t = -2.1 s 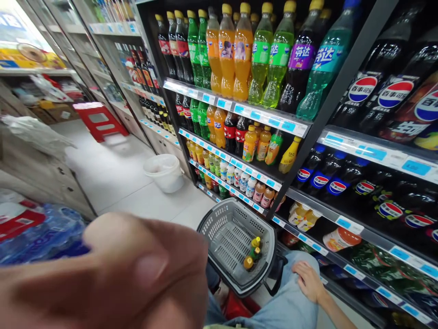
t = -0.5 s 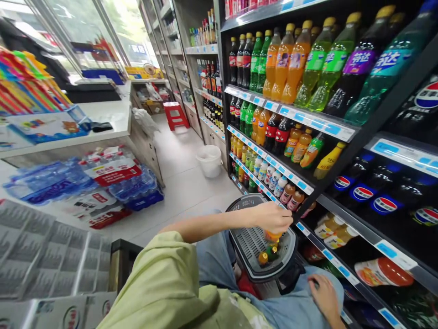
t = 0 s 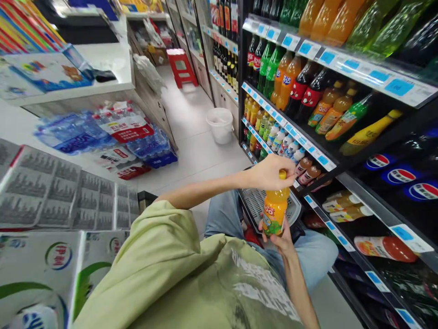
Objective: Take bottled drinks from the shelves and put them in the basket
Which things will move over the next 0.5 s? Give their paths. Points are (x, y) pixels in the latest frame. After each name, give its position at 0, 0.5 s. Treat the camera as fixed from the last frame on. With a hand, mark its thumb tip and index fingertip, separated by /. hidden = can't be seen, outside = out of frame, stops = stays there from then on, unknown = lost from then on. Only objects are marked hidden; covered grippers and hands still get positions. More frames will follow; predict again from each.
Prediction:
orange Qoo juice bottle: (275, 207) (283, 216)
left hand: (294, 178)/(283, 181) (302, 173)/(287, 180)
right hand: (271, 238)/(269, 212) (294, 240)/(268, 224)

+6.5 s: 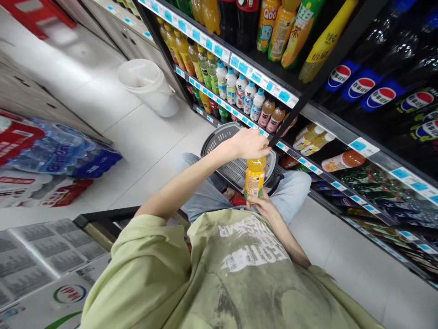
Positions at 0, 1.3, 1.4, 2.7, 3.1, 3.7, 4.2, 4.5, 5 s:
orange Qoo juice bottle: (255, 176) (265, 178) (261, 175) (245, 180) (244, 181) (239, 183) stops
left hand: (268, 147)/(259, 151) (269, 161)/(267, 163) (267, 162)/(264, 162) (249, 182)/(248, 181) (245, 185)/(243, 182) (240, 190)/(240, 189) (241, 190)/(242, 188) (241, 191)/(242, 191) (237, 170)/(238, 168)
right hand: (246, 197)/(246, 184) (270, 184)/(265, 187) (275, 183)/(274, 182) (293, 176)/(289, 176) stops

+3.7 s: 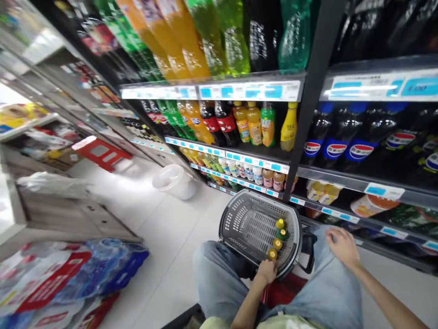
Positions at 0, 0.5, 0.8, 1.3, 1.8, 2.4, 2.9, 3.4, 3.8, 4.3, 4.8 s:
orange Qoo juice bottle: (242, 122) (242, 122) (242, 122) (242, 122) (242, 122) (242, 122) (242, 122) (240, 128) (239, 134) (235, 137) (240, 174)
left hand: (276, 269)/(275, 266) (277, 268)/(278, 265) (278, 272)/(279, 270) (264, 243)/(264, 239) (251, 192)/(252, 189) (235, 125)/(235, 111) (237, 119)/(236, 112) (238, 121)/(238, 116) (239, 133)/(238, 129) (231, 131)/(234, 129) (238, 148)/(237, 149)

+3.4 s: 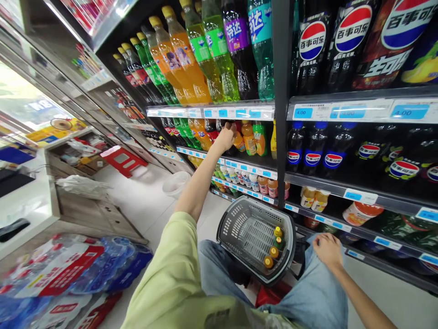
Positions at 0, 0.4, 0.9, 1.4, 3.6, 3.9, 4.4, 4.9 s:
orange Qoo juice bottle: (237, 140) (235, 145) (231, 148) (230, 179) (265, 292) (258, 287) (249, 273) (259, 275)
left hand: (235, 134)/(235, 130) (235, 144)/(235, 141) (228, 143)/(231, 141) (229, 156)/(229, 157) (249, 256)/(241, 263) (244, 248)/(242, 255) (235, 240)/(231, 249) (236, 242)/(236, 250)
right hand: (317, 240)/(316, 243) (317, 238)/(316, 241) (316, 236)/(314, 238) (316, 236)/(315, 238) (280, 282)/(272, 323) (275, 284)/(260, 316) (253, 298)/(258, 280) (281, 270)/(266, 304)

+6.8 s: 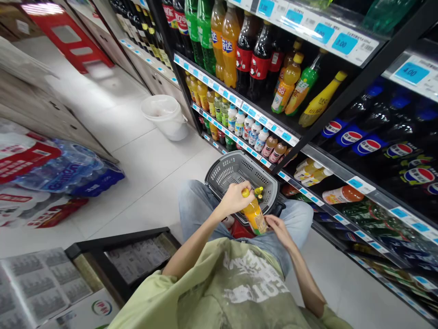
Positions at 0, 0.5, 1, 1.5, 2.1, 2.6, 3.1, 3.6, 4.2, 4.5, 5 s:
orange Qoo juice bottle: (253, 212) (234, 192) (238, 203) stops
pink-label peach juice bottle: (270, 146) (270, 146) (270, 146) (270, 146) (270, 146) (270, 146) (270, 146) (266, 152) (248, 183) (236, 204) (247, 211)
left hand: (252, 194)/(249, 196) (238, 189)/(236, 188) (237, 205)/(237, 202) (239, 206)/(237, 203) (239, 204)/(239, 200) (266, 155)/(270, 146) (271, 146)/(275, 142) (264, 157)/(268, 153) (250, 174)/(249, 173) (238, 198)/(238, 197) (245, 198)/(245, 199)
right hand: (268, 219)/(265, 220) (293, 210)/(290, 211) (293, 209)/(291, 211) (295, 209)/(293, 210) (290, 208)/(289, 210) (292, 209)/(291, 211) (293, 209)/(291, 211) (293, 208)/(292, 211) (285, 204)/(286, 207) (251, 213)/(254, 207) (244, 225)/(247, 211)

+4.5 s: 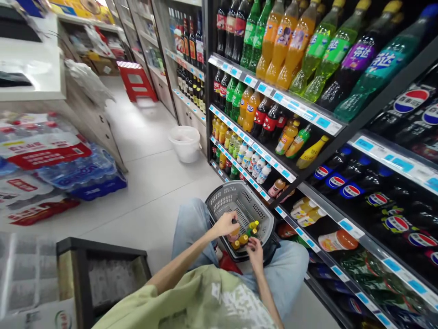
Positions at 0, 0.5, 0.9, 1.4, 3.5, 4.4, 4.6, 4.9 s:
pink-label peach juice bottle: (233, 229) (245, 237) (249, 231) (248, 229) (249, 230) (241, 215) (236, 215) (228, 226)
left hand: (236, 224)/(237, 222) (246, 221)/(246, 222) (252, 203)/(251, 208) (250, 200)/(249, 205) (253, 202)/(248, 208) (244, 210)/(244, 211) (238, 213)/(239, 213) (230, 225)/(229, 222)
right hand: (246, 245)/(250, 239) (238, 254)/(243, 241) (260, 252)/(238, 260) (256, 249)/(241, 249) unknown

